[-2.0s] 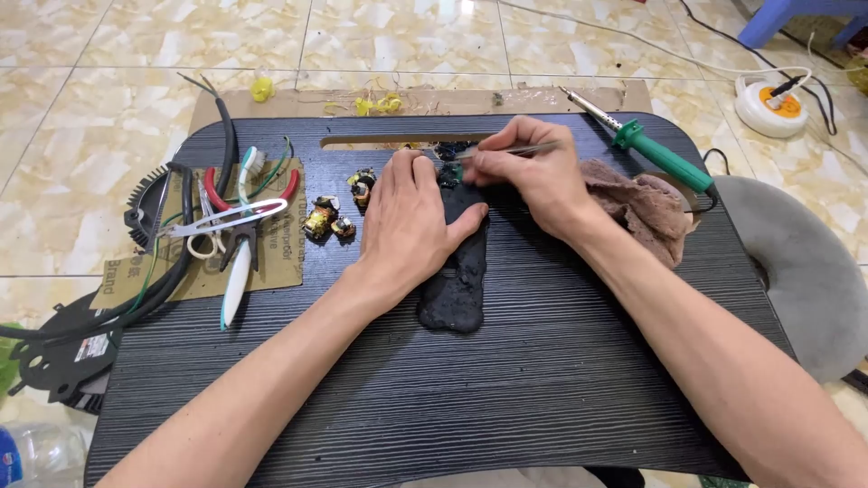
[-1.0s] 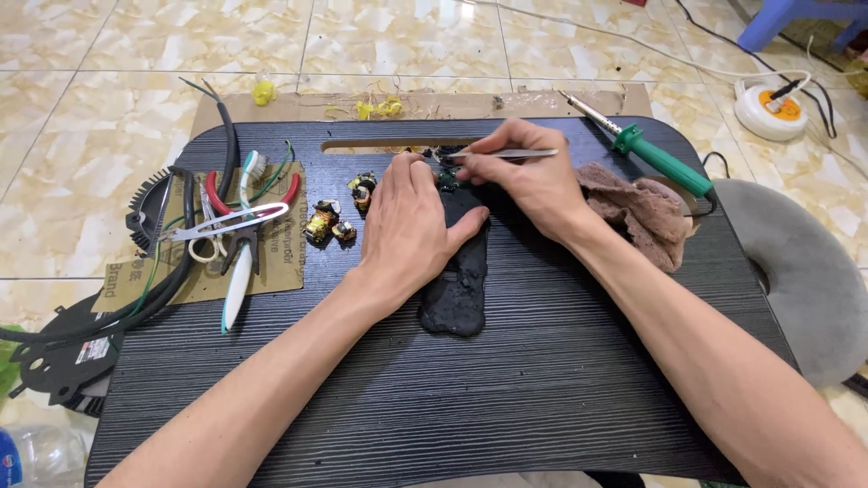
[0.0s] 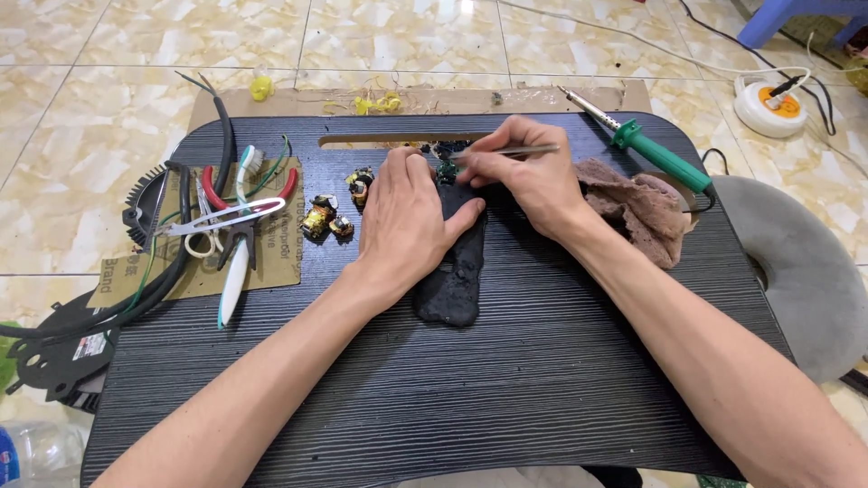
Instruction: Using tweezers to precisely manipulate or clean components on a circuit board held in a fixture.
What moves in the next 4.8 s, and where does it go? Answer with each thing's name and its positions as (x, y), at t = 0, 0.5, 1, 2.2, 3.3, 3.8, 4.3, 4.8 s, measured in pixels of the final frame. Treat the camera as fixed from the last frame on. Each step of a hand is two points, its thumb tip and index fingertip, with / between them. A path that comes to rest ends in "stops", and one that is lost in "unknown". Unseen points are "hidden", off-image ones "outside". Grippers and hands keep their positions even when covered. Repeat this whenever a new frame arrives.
left hand: (477, 209)/(428, 186) (477, 205)/(436, 166) stops

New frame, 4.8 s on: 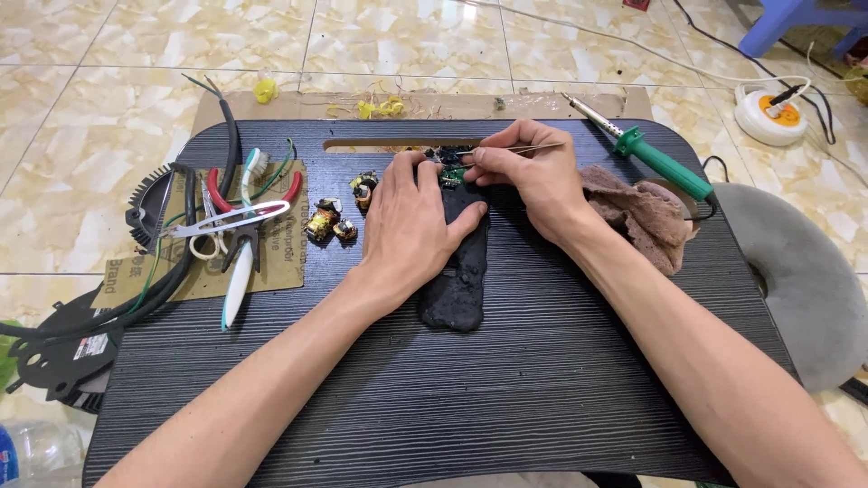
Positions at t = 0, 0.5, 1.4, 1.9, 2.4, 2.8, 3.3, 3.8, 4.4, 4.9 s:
metal tweezers: (511, 149) (510, 151) (539, 168) (531, 171) (531, 164) (544, 155) (525, 173) (534, 167) (538, 167) (527, 173)
left hand: (480, 209)/(438, 177) (479, 209)/(438, 177) (480, 233)/(444, 170) (488, 238)/(445, 172) (492, 236)/(446, 172) (495, 237)/(445, 172) (491, 236)/(444, 176) stops
right hand: (473, 153)/(478, 145) (473, 154)/(479, 145) (503, 175)/(508, 164) (490, 183)/(495, 167) (493, 170)/(499, 159) (507, 154)/(517, 145) (485, 183)/(491, 166) (494, 177)/(501, 164) (497, 176)/(507, 166) (488, 184)/(495, 170)

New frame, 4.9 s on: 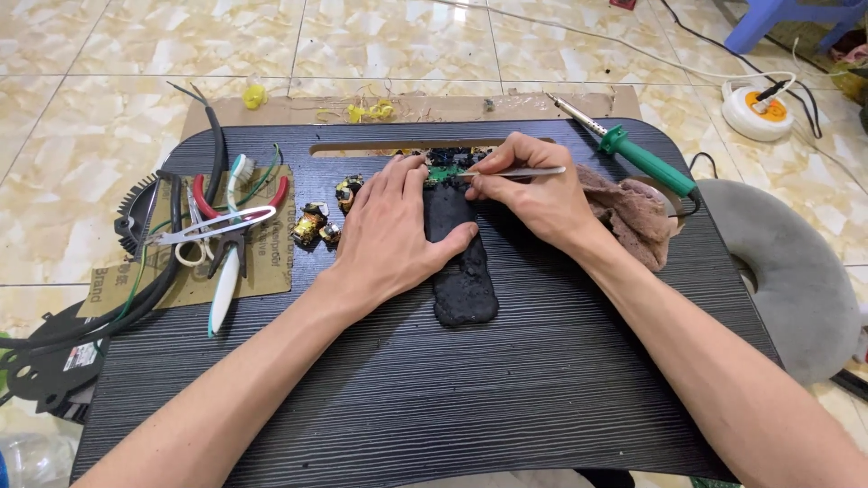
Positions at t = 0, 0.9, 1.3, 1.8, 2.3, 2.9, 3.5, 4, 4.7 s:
metal tweezers: (510, 172) (514, 164) (512, 158) (516, 161) (516, 157) (517, 159) (525, 157) (527, 154) (520, 160)
right hand: (471, 184)/(477, 170) (473, 175)/(480, 163) (474, 166)/(481, 157) (478, 169)/(488, 158) (480, 164)/(490, 155) (480, 167)/(490, 157) (485, 164)/(498, 155) (492, 158)/(502, 151) (481, 171)/(492, 161)

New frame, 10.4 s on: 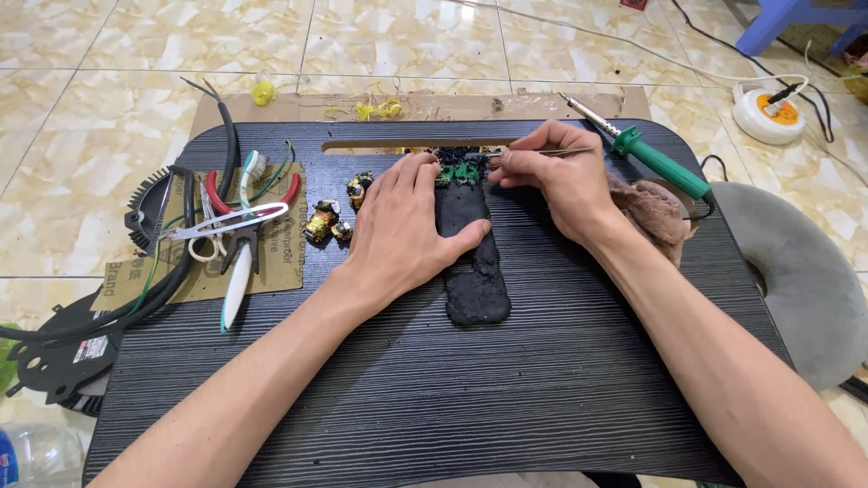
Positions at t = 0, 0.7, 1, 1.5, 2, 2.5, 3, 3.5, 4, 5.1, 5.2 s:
metal tweezers: (537, 152) (537, 157) (538, 161) (540, 162) (542, 163) (543, 154) (535, 162) (537, 162) (519, 169) stops
right hand: (499, 158)/(508, 150) (499, 161)/(507, 154) (499, 170)/(509, 160) (501, 171)/(511, 162) (505, 172)/(516, 162) (507, 158)/(515, 152) (495, 174)/(504, 164) (499, 171)/(508, 161) (479, 179)/(485, 166) stops

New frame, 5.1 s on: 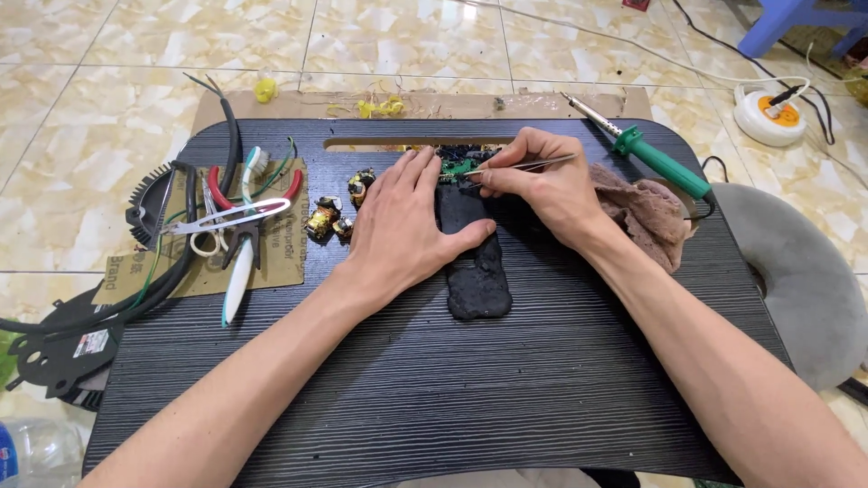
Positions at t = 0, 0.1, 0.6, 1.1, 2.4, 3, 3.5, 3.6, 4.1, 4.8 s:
right hand: (481, 180)/(487, 166) (480, 179)/(487, 164) (487, 175)/(496, 164) (488, 163)/(498, 152) (490, 168)/(501, 158) (490, 175)/(502, 163) (492, 176)/(503, 163) (494, 169)/(505, 159) (494, 175)/(505, 163) (494, 178)/(505, 165)

